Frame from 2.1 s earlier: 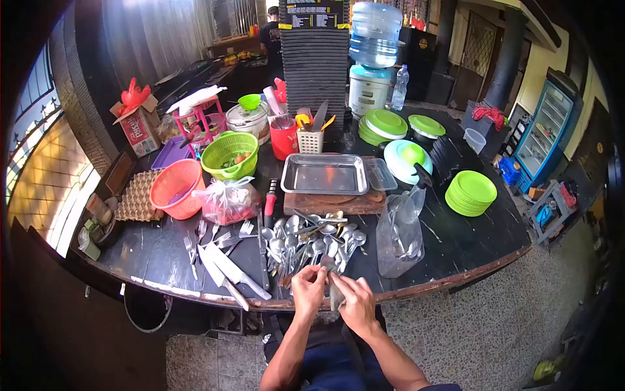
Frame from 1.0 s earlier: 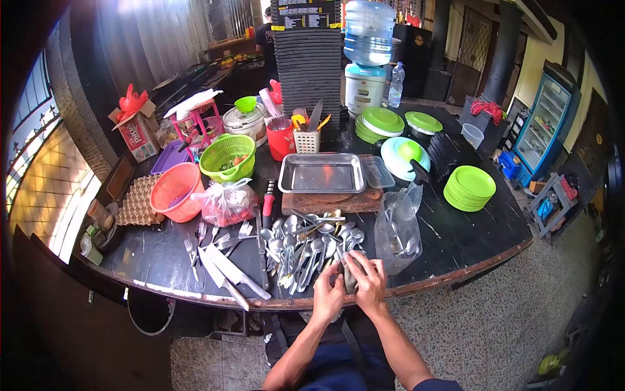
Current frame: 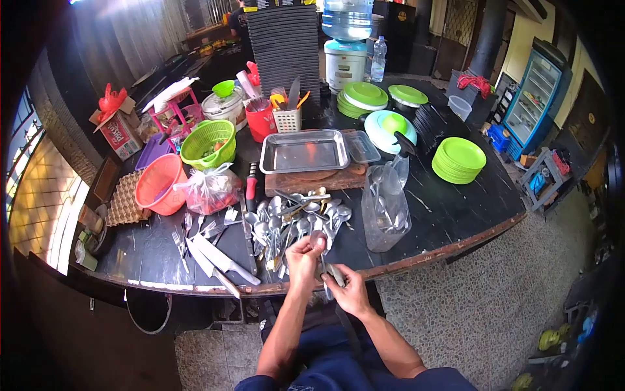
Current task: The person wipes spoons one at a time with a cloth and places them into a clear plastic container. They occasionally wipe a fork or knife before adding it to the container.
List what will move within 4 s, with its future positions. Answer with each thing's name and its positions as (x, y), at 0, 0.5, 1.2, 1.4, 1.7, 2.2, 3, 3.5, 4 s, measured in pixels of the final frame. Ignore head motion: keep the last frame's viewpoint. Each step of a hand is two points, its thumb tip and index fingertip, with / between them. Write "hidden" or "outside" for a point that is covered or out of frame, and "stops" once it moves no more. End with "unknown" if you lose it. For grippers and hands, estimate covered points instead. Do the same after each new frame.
grey wiping cloth: (335, 275) (359, 277) (350, 284) (348, 284) (350, 284) (344, 286) stops
metal spoon: (323, 262) (339, 195) (393, 216) (396, 219) hidden hidden hidden hidden hidden
left hand: (324, 240)/(324, 239) (334, 189)/(343, 185) (390, 225)/(396, 224) (390, 228)/(399, 222) (359, 205)/(363, 193) (276, 213)/(271, 209) (262, 203)/(263, 202) (267, 209)/(267, 206) (262, 191)/(258, 189)
right hand: (324, 278)/(326, 271) (352, 278)/(354, 272) (344, 287)/(346, 280) (341, 288)/(342, 281) (343, 288)/(344, 281) (338, 290)/(339, 282) stops

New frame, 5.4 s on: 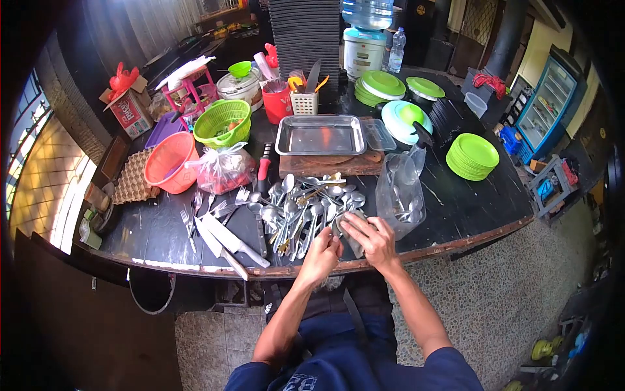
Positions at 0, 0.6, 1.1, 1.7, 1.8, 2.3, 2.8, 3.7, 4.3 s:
grey wiping cloth: (350, 235) (349, 237) (358, 236) (347, 251) (346, 253) (353, 267) (332, 263) (356, 250) (347, 242)
metal spoon: (334, 238) (331, 263) (339, 240) (332, 260) (333, 262) (305, 236) (319, 231) (319, 234) (338, 240)
left hand: (337, 235)/(338, 240) (338, 239)/(347, 237) (336, 241)/(332, 239) (328, 233)/(331, 233) (329, 233)/(331, 238) (289, 215)/(294, 216) (313, 220)/(315, 225) (311, 221)/(316, 225) (336, 232)/(345, 234)
right hand: (356, 234)/(344, 222) (352, 239)/(340, 225) (349, 233)/(343, 228) (334, 253)/(334, 250) (333, 256)/(333, 253) (345, 268)/(345, 258) (344, 262)/(329, 241) (355, 250)/(357, 229) (348, 246)/(350, 219)

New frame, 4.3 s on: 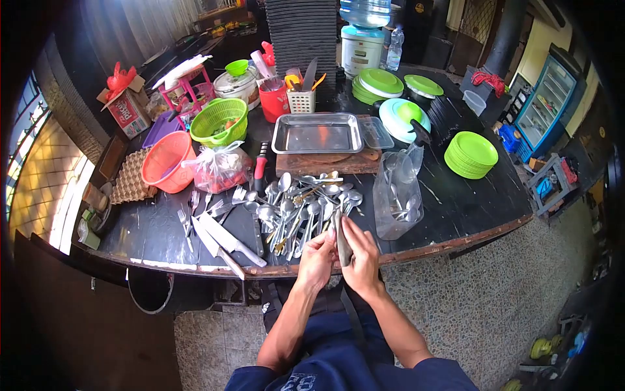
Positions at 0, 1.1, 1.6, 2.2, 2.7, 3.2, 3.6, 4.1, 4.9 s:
grey wiping cloth: (343, 241) (344, 233) (351, 248) (361, 266) (362, 271) (355, 275) (351, 274) (346, 274) (335, 234)
metal spoon: (334, 239) (335, 246) (338, 235) (356, 175) (414, 205) hidden hidden hidden hidden
metal spoon: hidden hidden hidden hidden hidden hidden hidden (275, 193) (324, 233)
left hand: (332, 232)/(341, 233) (336, 239)/(344, 242) (336, 230)/(330, 227) (359, 171)/(362, 166) (413, 204)/(419, 205) (399, 202)/(406, 192) (294, 201)/(291, 195) (278, 200)/(272, 201) (319, 223)/(330, 228)
right hand: (344, 246)/(346, 218) (350, 232)/(345, 208) (340, 247)/(336, 244) (351, 270)/(354, 263) (353, 277)/(356, 266) (346, 281)/(349, 268) (342, 279)/(345, 267) (337, 280)/(339, 268) (342, 233)/(330, 212)

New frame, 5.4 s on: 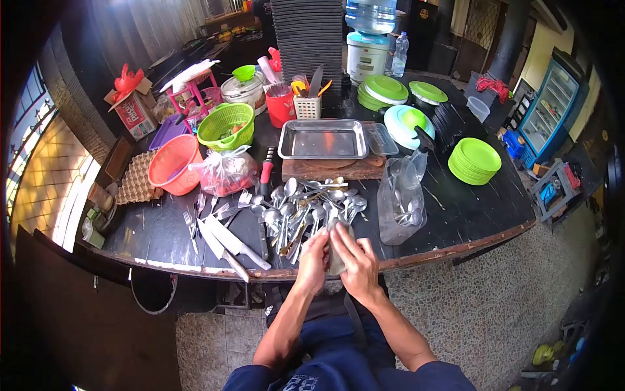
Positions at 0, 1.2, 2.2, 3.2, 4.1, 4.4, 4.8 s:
grey wiping cloth: (336, 252) (336, 267) (339, 276) (335, 254) (329, 259) (341, 262) (342, 267)
metal spoon: (328, 244) (326, 234) (318, 249) (330, 252) (323, 267) (323, 251) (332, 251)
left hand: (324, 231)/(334, 227) (312, 229)/(328, 218) (302, 227)/(302, 224) (328, 240)/(327, 221) (317, 237)/(329, 233) (319, 234)/(328, 226) (324, 231)/(329, 228)
right hand: (344, 258)/(334, 232) (336, 272)/(336, 244) (333, 280)/(333, 273) (339, 259)/(333, 234) (338, 266)/(328, 242) (341, 262)/(331, 247) (336, 267)/(336, 250)

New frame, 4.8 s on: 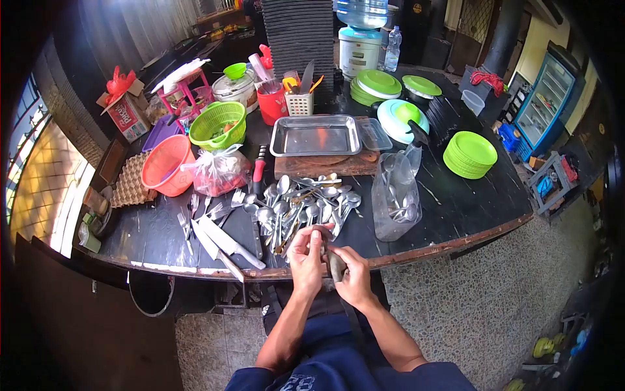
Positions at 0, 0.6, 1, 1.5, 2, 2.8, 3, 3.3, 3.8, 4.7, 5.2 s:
grey wiping cloth: (336, 266) (352, 284) (355, 285) (351, 283) (344, 285) (351, 274) (362, 254) (342, 248) (348, 250) (348, 233) (340, 239)
metal spoon: (325, 249) (359, 183) (405, 207) hidden hidden hidden hidden hidden hidden hidden hidden
metal spoon: hidden hidden hidden hidden hidden (304, 195) (328, 210) (330, 231) (334, 244) (335, 243) (328, 246)
left hand: (316, 229)/(322, 226) (351, 175)/(357, 169) (402, 202)/(408, 200) (366, 194)/(371, 187) (331, 214)/(327, 207) (300, 179)/(304, 177) (313, 195)/(315, 193) (325, 206)/(326, 202) (331, 232)/(339, 234) (339, 237)/(346, 236) (332, 232)/(340, 230)
right hand: (330, 266)/(330, 249) (343, 284)/(344, 275) (347, 282)/(347, 274) (343, 283)/(344, 274) (337, 285)/(337, 277) (345, 274)/(345, 266) (354, 254)/(355, 243) (330, 246)/(337, 238) (336, 248)/(338, 242) (352, 238)/(343, 221) (344, 249)/(334, 225)

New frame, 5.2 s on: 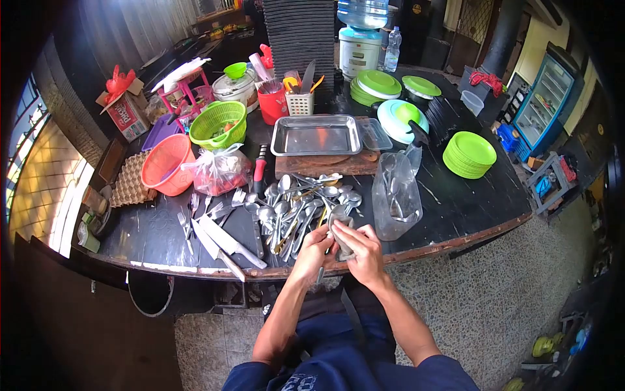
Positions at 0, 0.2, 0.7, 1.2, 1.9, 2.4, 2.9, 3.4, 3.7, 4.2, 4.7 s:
grey wiping cloth: (342, 238) (347, 240) (362, 235) (357, 238) (357, 248) (343, 259) (355, 258) (348, 244) (357, 258) (386, 259) (371, 272)
metal spoon: (330, 244) (330, 248) (340, 236) (337, 239) (315, 241) (327, 245) (330, 248) (338, 240) (337, 229) (376, 187) (411, 190)
left hand: (334, 231)/(342, 229) (336, 235)/(343, 234) (336, 238)/(329, 235) (334, 235)/(329, 227) (300, 221)/(301, 224) (321, 230)/(322, 224) (308, 221)/(312, 223) (337, 231)/(344, 237) (326, 217)/(335, 222) (363, 166)/(370, 170) (413, 186)/(407, 187)
right hand: (346, 248)/(336, 224) (354, 241)/(338, 225) (354, 227)/(347, 222) (341, 237)/(338, 235) (355, 245)/(352, 240) (335, 259)/(336, 241) (350, 256)/(352, 247) (355, 246)/(348, 220) (351, 251)/(354, 240) (383, 252)/(377, 253) (358, 269)/(355, 266)

